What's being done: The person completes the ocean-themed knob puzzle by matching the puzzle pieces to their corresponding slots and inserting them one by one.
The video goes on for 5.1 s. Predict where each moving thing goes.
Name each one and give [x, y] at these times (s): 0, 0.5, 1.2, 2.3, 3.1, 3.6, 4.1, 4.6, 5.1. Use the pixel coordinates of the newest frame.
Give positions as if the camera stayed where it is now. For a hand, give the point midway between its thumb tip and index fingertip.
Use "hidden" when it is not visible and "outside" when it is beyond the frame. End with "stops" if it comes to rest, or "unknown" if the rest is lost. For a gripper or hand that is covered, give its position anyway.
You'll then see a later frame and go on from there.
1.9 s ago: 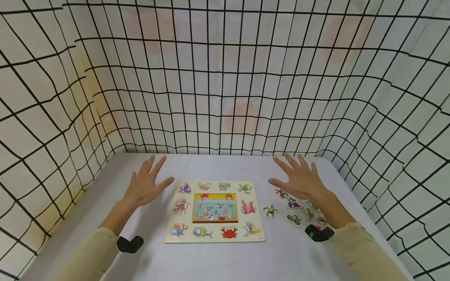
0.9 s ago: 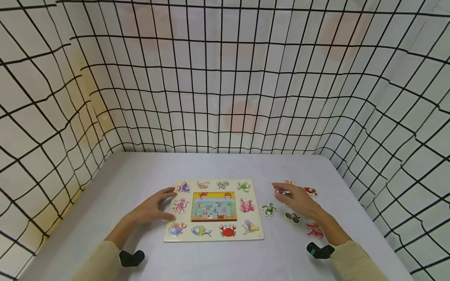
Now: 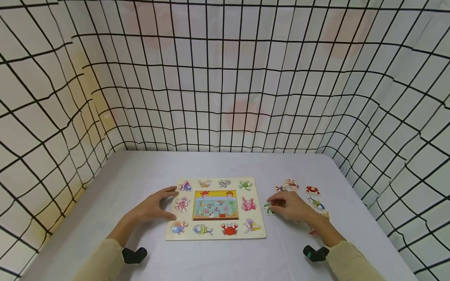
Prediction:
green turtle puzzle piece: [270, 208] [270, 208] [273, 200] [258, 185] [248, 183] [245, 185] stops
right hand: [271, 204] [271, 208] [275, 200] [260, 185] [249, 184] stops

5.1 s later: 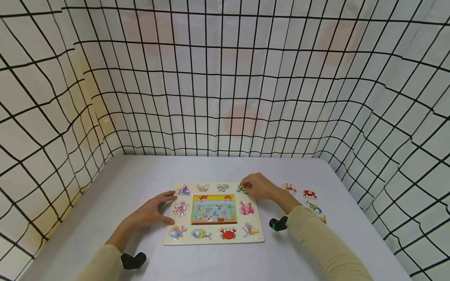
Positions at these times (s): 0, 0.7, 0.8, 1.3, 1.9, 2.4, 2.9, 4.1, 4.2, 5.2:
blue and orange hermit crab puzzle piece: hidden hidden hidden [280, 195] [280, 194] [279, 192] [278, 191] [263, 189] [262, 189] [242, 197]
right hand: [245, 187] [260, 183] [263, 183] [275, 186] [283, 194] [281, 192] [277, 190] [263, 189] [262, 189] [242, 197]

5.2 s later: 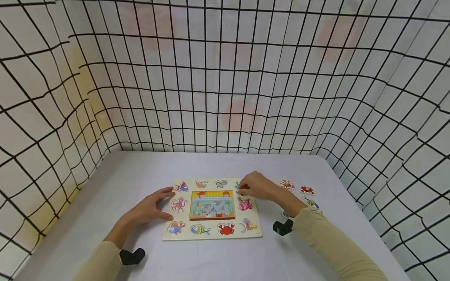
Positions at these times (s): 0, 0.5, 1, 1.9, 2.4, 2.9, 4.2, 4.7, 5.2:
blue and orange hermit crab puzzle piece: [240, 193] [226, 196] [209, 204] [182, 217] [174, 226] stops
right hand: [241, 193] [227, 197] [211, 204] [184, 217] [178, 226] [175, 229] [177, 225] [184, 219] [190, 214]

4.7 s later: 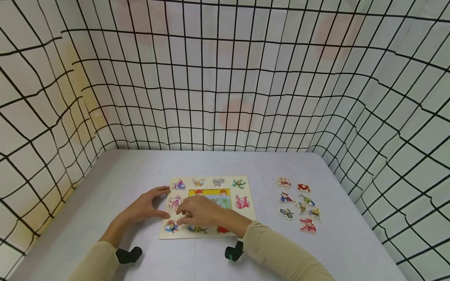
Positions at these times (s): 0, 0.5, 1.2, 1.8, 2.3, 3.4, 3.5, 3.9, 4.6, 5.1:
right hand: [181, 219] [187, 214] [199, 209] [214, 204] [230, 200] [269, 200] [271, 200] [282, 202] [288, 213] [287, 210]

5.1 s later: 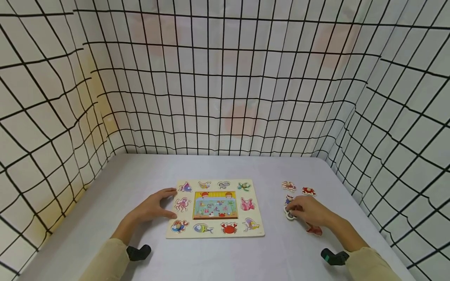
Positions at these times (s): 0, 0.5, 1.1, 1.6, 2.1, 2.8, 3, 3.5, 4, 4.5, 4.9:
gray sea creature puzzle piece: [290, 212] [284, 204] [277, 196] [271, 193] [265, 191] [255, 187] [251, 187] [244, 186] [235, 185] [227, 184] [222, 185]
right hand: [291, 212] [286, 203] [278, 196] [272, 193] [267, 191] [256, 187] [254, 187] [248, 186] [238, 185] [230, 184] [226, 184]

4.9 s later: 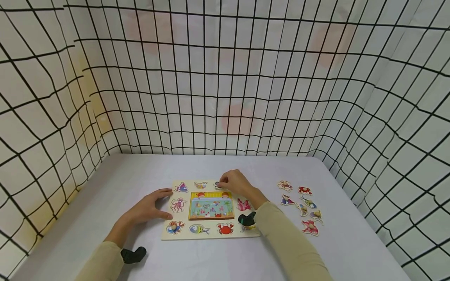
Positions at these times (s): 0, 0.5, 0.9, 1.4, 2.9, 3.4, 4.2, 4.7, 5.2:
right hand: [222, 185] [222, 185] [222, 185] [221, 184] [239, 182] [244, 183] [252, 185] [257, 187] [265, 186]

